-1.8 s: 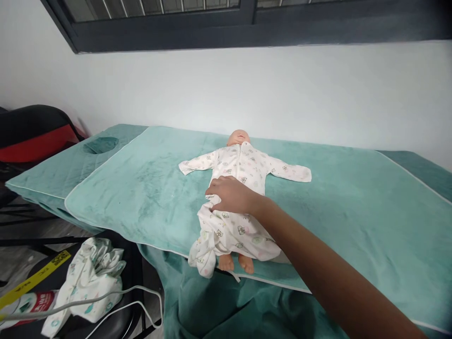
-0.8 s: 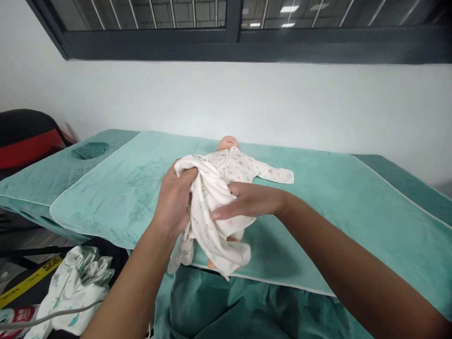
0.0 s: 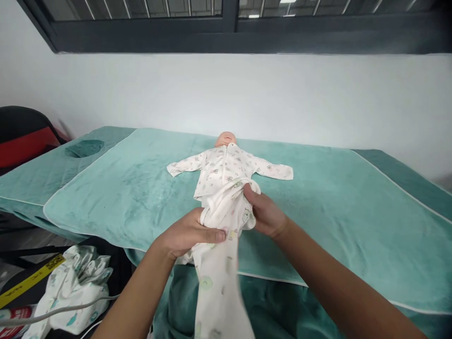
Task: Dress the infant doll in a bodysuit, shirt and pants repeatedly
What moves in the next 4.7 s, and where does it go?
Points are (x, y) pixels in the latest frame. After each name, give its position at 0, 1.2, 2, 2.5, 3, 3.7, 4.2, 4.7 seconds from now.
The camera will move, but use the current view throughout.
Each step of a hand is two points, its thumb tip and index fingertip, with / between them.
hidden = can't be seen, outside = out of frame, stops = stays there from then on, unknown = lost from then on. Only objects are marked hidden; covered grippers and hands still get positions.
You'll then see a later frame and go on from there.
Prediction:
white patterned baby pants: (220, 240) (231, 270) (236, 249) (233, 237) (226, 227) (225, 227) (223, 228) (222, 233)
infant doll: (225, 175) (225, 175) (225, 175) (230, 187) stops
left hand: (226, 230)/(232, 219) (225, 264)/(230, 260) (230, 229)/(233, 224) (220, 210)/(228, 203) (223, 203)/(223, 200) (222, 199)/(222, 198) (218, 201)/(218, 205) (213, 221)/(225, 223)
right hand: (245, 182)/(226, 185) (240, 253)/(244, 257) (247, 232)/(238, 223) (251, 229)/(240, 220) (251, 207)/(246, 203) (254, 207)/(251, 207) (253, 206)/(250, 207) (257, 211)/(251, 202)

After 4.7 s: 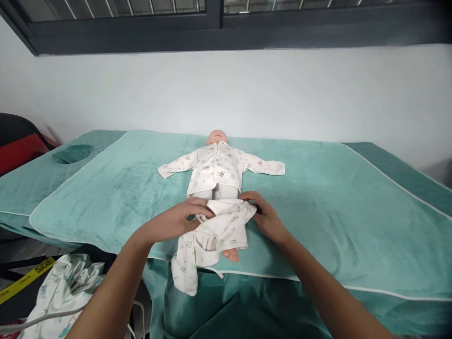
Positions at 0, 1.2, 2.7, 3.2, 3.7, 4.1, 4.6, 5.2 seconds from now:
white patterned baby pants: (212, 234) (207, 225) (204, 231) (203, 260) (199, 249) (194, 238) (195, 239) (200, 233)
left hand: (202, 222)/(214, 223) (204, 199)/(208, 201) (199, 211)/(197, 202) (193, 253)/(192, 239) (185, 222)/(184, 225) (174, 196)/(176, 211) (172, 194)/(176, 211) (173, 179)/(173, 198)
right hand: (248, 209)/(241, 200) (207, 191)/(202, 191) (199, 215)/(198, 215) (195, 235)/(203, 229) (197, 231)/(196, 224) (193, 228)/(192, 220) (201, 234)/(193, 219) (209, 226)/(198, 217)

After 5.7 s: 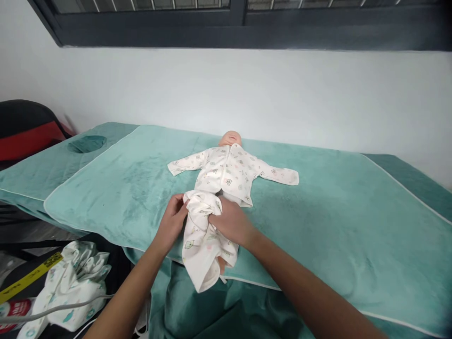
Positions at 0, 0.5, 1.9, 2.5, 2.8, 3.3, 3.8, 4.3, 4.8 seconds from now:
white patterned baby pants: (205, 237) (204, 236) (212, 230) (211, 237) (213, 238) (215, 226) (215, 216) (221, 209) (221, 211)
left hand: (191, 199)/(189, 203) (187, 215)/(182, 229) (176, 171)/(174, 175) (194, 205)/(200, 200) (206, 206)/(209, 209) (203, 189)/(200, 189) (208, 162)/(205, 162) (212, 168)/(209, 173) (210, 169)/(209, 170)
right hand: (211, 214)/(209, 211) (209, 214)/(209, 209) (284, 183)/(285, 187) (226, 225)/(234, 224) (234, 210)/(244, 213) (234, 197)/(232, 173) (243, 170)/(234, 165) (244, 167)/(250, 171) (245, 180)/(246, 185)

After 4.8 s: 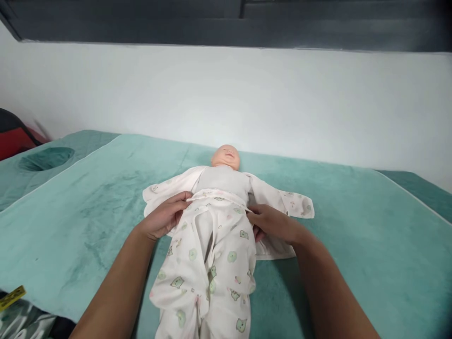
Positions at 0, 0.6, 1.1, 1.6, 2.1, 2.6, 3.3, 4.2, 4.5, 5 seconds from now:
white patterned baby pants: (209, 264) (212, 264) (211, 266) (213, 263) (215, 261) (215, 247) stops
left hand: (194, 203)/(194, 203) (196, 194)/(194, 199) (195, 198)/(198, 196) (199, 197)/(194, 194) (196, 191)/(201, 183) (202, 173)/(199, 178) (193, 204)/(197, 198) (206, 191)/(202, 191) (207, 191)/(204, 189) (202, 192)/(200, 186)
right hand: (244, 217)/(244, 224) (241, 215)/(233, 198) (239, 221)/(231, 203) (243, 209)/(239, 208) (246, 194)/(242, 191) (238, 172)/(240, 177) (245, 196)/(248, 203) (243, 198)/(241, 198) (246, 197)/(243, 197) (244, 196)/(239, 196)

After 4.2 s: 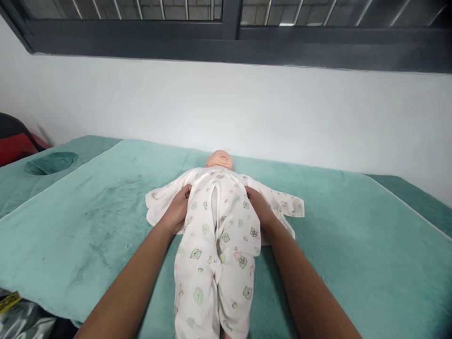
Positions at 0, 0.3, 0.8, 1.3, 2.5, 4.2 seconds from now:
white patterned baby pants: (218, 247) (218, 247) (218, 246) (217, 248) (213, 279) (213, 290)
left hand: (206, 193)/(202, 193) (207, 193)/(203, 191) (202, 195)/(200, 189) (192, 190)/(195, 186) outside unknown
right hand: (240, 200)/(239, 200) (242, 199)/(241, 200) (241, 198)/(237, 198) (242, 189)/(238, 188) outside outside

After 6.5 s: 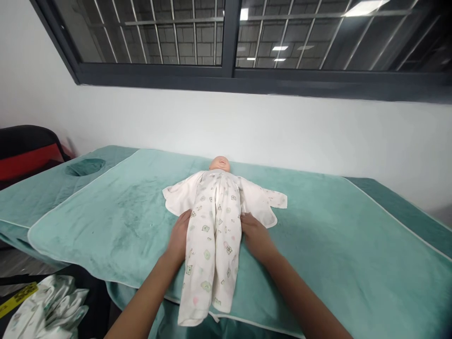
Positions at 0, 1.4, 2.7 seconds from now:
white patterned baby pants: (213, 240) (219, 248) (219, 248)
white long-sleeved baby shirt: (220, 194) (214, 191) (219, 182)
right hand: (244, 229)/(228, 227) (221, 196)/(216, 193) (221, 170)/(223, 174)

